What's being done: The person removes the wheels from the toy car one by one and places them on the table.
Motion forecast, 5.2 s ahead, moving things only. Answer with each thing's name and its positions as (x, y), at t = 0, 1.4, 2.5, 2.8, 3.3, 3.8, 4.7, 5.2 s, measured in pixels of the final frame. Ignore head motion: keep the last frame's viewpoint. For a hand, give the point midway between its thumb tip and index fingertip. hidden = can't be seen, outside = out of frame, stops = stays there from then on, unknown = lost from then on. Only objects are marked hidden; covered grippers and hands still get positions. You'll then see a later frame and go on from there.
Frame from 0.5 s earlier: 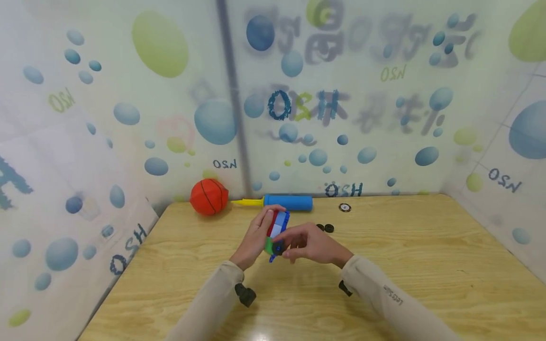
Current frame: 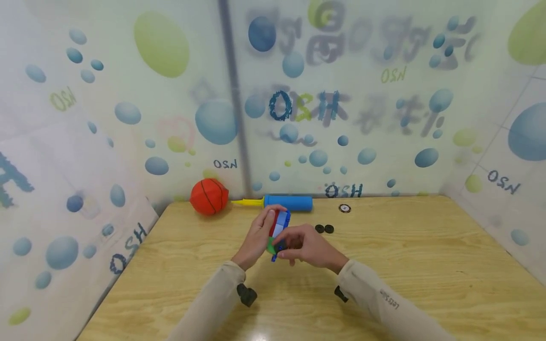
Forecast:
black toy wheel: (280, 246) (285, 246) (316, 235) (324, 230) (334, 226) (340, 228) stops
left hand: (275, 209) (277, 211) (270, 213) (270, 213) (271, 214) (272, 216) (275, 219) (277, 220)
right hand: (270, 250) (275, 249) (306, 239) (315, 235) (327, 229) (333, 229) stops

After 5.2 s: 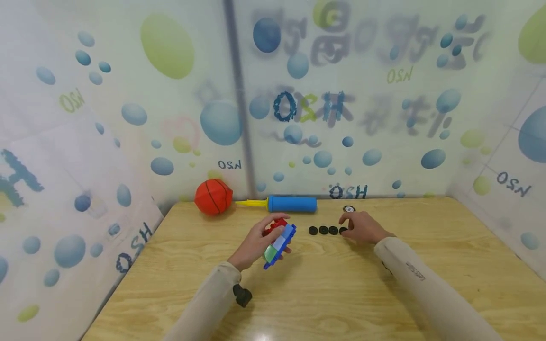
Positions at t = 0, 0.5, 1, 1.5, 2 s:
toy block car: (278, 242) (280, 243) (282, 243) (286, 244) (292, 231)
right hand: (335, 229) (310, 230) (288, 229) (289, 232) (298, 223)

